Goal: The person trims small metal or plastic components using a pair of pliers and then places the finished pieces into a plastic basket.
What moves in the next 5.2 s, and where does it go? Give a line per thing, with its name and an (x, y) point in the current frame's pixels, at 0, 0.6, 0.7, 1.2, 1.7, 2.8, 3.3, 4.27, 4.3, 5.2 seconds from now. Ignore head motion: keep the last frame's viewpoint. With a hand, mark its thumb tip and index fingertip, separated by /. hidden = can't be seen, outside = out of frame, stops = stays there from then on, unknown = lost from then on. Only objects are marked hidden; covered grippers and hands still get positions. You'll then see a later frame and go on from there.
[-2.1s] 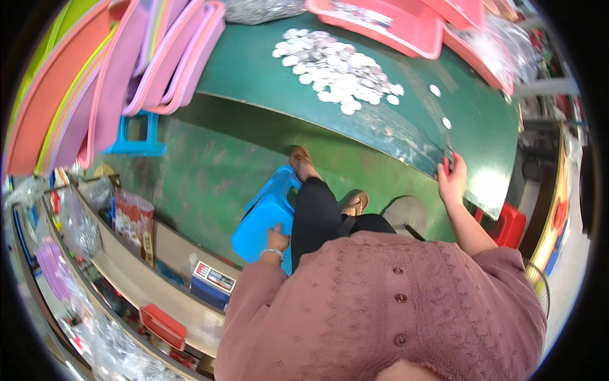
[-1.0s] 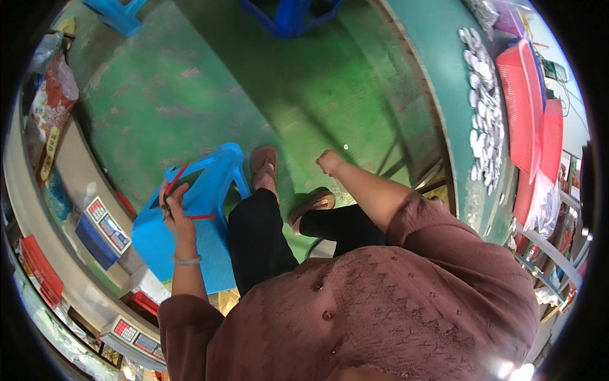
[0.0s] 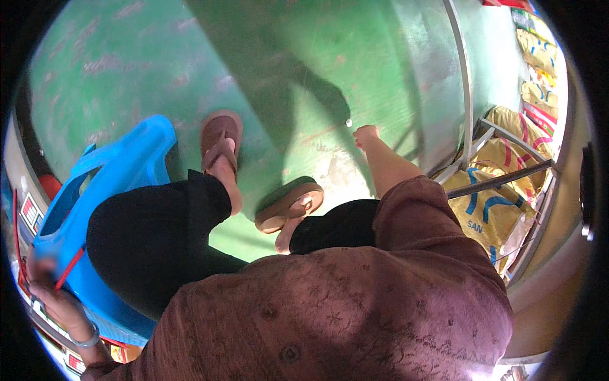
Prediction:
red-handled pliers: (40, 286) (33, 275) (32, 275) (48, 246) (62, 221) hidden hidden hidden hidden hidden
light blue plastic stool: (100, 210) (100, 210) (100, 210) (100, 210) (97, 194) (139, 163) hidden hidden hidden hidden
left hand: (30, 285)/(29, 246) (27, 277)/(27, 241) (27, 273)/(28, 238) (42, 249)/(44, 220) (57, 216)/(64, 213) (69, 138)/(67, 156) (60, 61)/(61, 84) unknown
right hand: (354, 141)/(357, 142) (346, 118)/(354, 122) (347, 119)/(354, 122) (307, 101)/(312, 101) (295, 113)/(301, 114) unknown

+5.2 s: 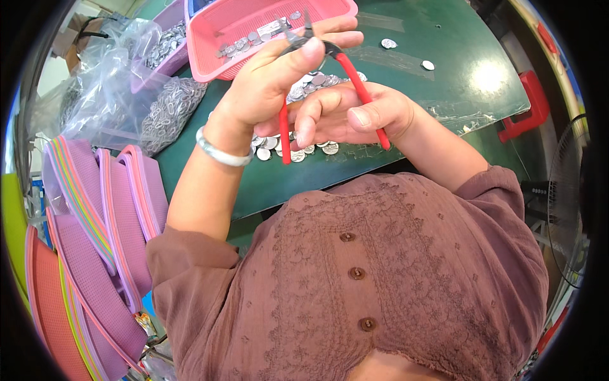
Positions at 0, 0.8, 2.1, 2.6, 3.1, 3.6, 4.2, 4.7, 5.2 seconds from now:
red-handled pliers: (316, 55) (346, 67) (323, 98) (319, 103) (321, 107) (326, 115) (322, 110) (323, 113) (326, 117)
small silver disc: hidden hidden (274, 104) (271, 111) (272, 113) (274, 118) (271, 115) (272, 118) (274, 120)
left hand: (320, 38)/(351, 27) (288, 114)/(285, 101) (276, 105)/(276, 105) (276, 111)/(275, 107) (278, 112)/(285, 109) (280, 117)/(289, 114) (277, 115)/(283, 110) (279, 118)/(286, 119) (281, 120)/(288, 117)
right hand: (363, 116)/(301, 137) (349, 108)/(353, 114) (350, 121)/(355, 108) (350, 123)/(353, 112) (351, 125)/(353, 116) (343, 140)/(360, 133) (342, 136)/(352, 124) (342, 139)/(359, 126) (341, 141)/(360, 134)

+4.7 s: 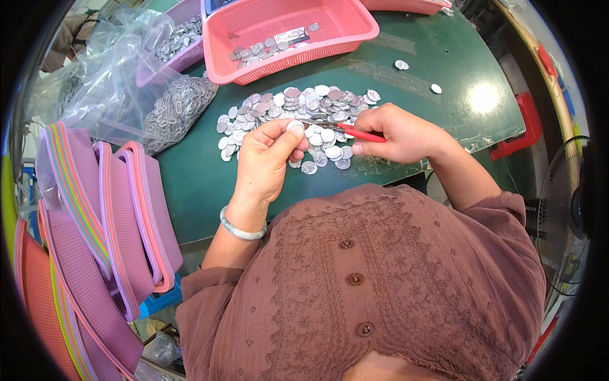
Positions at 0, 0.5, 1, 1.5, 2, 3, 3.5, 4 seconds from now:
red-handled pliers: (339, 128) (342, 132) (355, 101) (365, 105) (400, 107) (431, 90) (395, 108) (391, 110)
small silver disc: (295, 129) (298, 131) (291, 116) (298, 111) (356, 96) (404, 64) stops
small silver disc: hidden hidden hidden hidden (377, 96) (369, 97) (366, 87) (362, 93)
left hand: (297, 129)/(304, 130) (301, 131)/(307, 129) (278, 118)/(295, 109) (285, 118)/(302, 105) (344, 95)/(349, 99) (368, 101)/(358, 89) (366, 89)/(361, 72) (359, 93)/(362, 88)
right hand: (356, 154)/(372, 143) (355, 157)/(372, 151) (366, 133)/(375, 135) (373, 140)/(374, 135) (404, 143)/(401, 137) (424, 123)/(416, 125) (402, 139)/(406, 131) (398, 139)/(408, 134)

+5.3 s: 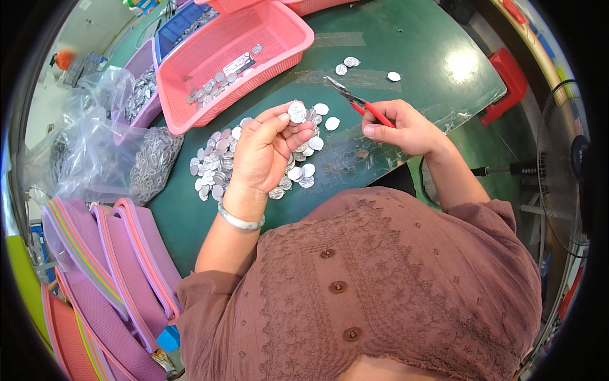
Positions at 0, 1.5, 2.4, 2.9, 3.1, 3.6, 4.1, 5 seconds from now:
red-handled pliers: (358, 102) (359, 104) (360, 102) (362, 101) (361, 101) (360, 103) (361, 102) (339, 41)
small silver disc: (297, 112) (297, 122) hidden hidden hidden hidden (308, 136) (291, 150)
small silver disc: (321, 109) (321, 109) (321, 109) (320, 109) (319, 108) (317, 106) (320, 111) (301, 125)
left hand: (280, 115)/(297, 105) (280, 119)/(297, 113) (295, 107)/(300, 104) (325, 113)/(309, 108) (312, 105)/(305, 106) (307, 110)/(312, 108) (311, 117)/(314, 113) (294, 131)/(296, 128)
right hand: (365, 133)/(372, 135) (367, 136)/(374, 137) (368, 135)/(375, 136) (370, 135)/(374, 136) (369, 135)/(372, 135) (368, 137)/(370, 137) (368, 137)/(369, 136) (348, 63)/(350, 57)

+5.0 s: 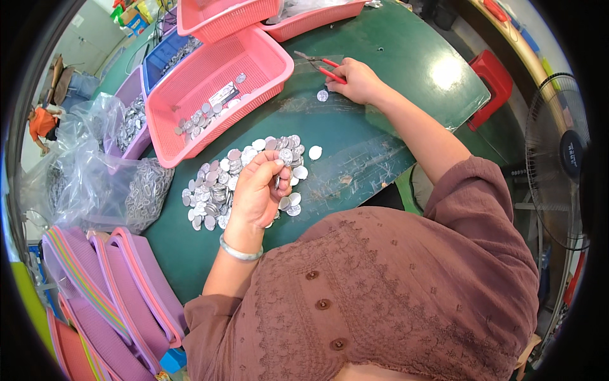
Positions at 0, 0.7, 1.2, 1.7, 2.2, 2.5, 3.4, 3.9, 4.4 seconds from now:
red-handled pliers: (321, 65) (328, 64) (319, 110) (284, 126) (284, 140) (290, 156) (300, 163) (300, 160) (311, 115)
small silver disc: (277, 181) (278, 182) (277, 185) (278, 196) (264, 197) (257, 198) hidden hidden (245, 177)
small silver disc: (285, 156) (286, 157) (281, 158) (283, 168) (262, 174) (253, 176) (256, 175) (252, 170) (238, 163)
left hand: (278, 162)/(281, 158) (278, 163)/(279, 159) (275, 166)/(278, 162) (276, 174)/(277, 169) (262, 174)/(261, 172) (255, 175)/(253, 174) (260, 173)/(264, 164) (256, 169)/(262, 162) (218, 160)/(242, 150)
right hand: (331, 87)/(332, 80) (338, 83)/(343, 79) (329, 142)/(328, 134) (291, 168)/(291, 164) (294, 174)/(299, 169) (314, 180)/(321, 166) (317, 182)/(327, 173) (317, 183)/(322, 172) (319, 146)/(324, 145)

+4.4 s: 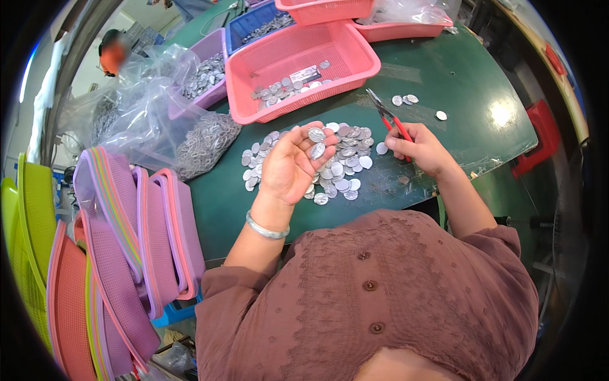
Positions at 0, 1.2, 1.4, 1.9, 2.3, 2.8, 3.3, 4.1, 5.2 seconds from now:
red-handled pliers: (386, 114) (406, 103) (406, 102) (408, 102) (411, 102) (391, 117) (357, 146) stops
small silver disc: (317, 150) (322, 129) (314, 111) hidden hidden hidden hidden hidden hidden
small silver disc: (316, 135) (321, 116) (313, 103) hidden hidden hidden hidden hidden hidden
small silver disc: (382, 148) (382, 148) (382, 148) (382, 148) (363, 143) (334, 138) (324, 144) (325, 151) (322, 152)
left hand: (296, 128)/(320, 126) (314, 125)/(327, 107) (304, 105)/(317, 92) (373, 142)/(375, 129) (382, 143)/(379, 139) (337, 137)/(329, 114) (329, 144)/(329, 135) (330, 153)/(330, 141) (326, 149)/(330, 151)
right hand: (388, 143)/(390, 144) (406, 131)/(401, 136) (407, 130)/(402, 136) (407, 130)/(402, 135) (408, 130)/(403, 133) (394, 148)/(395, 146) (379, 173)/(384, 160) stops

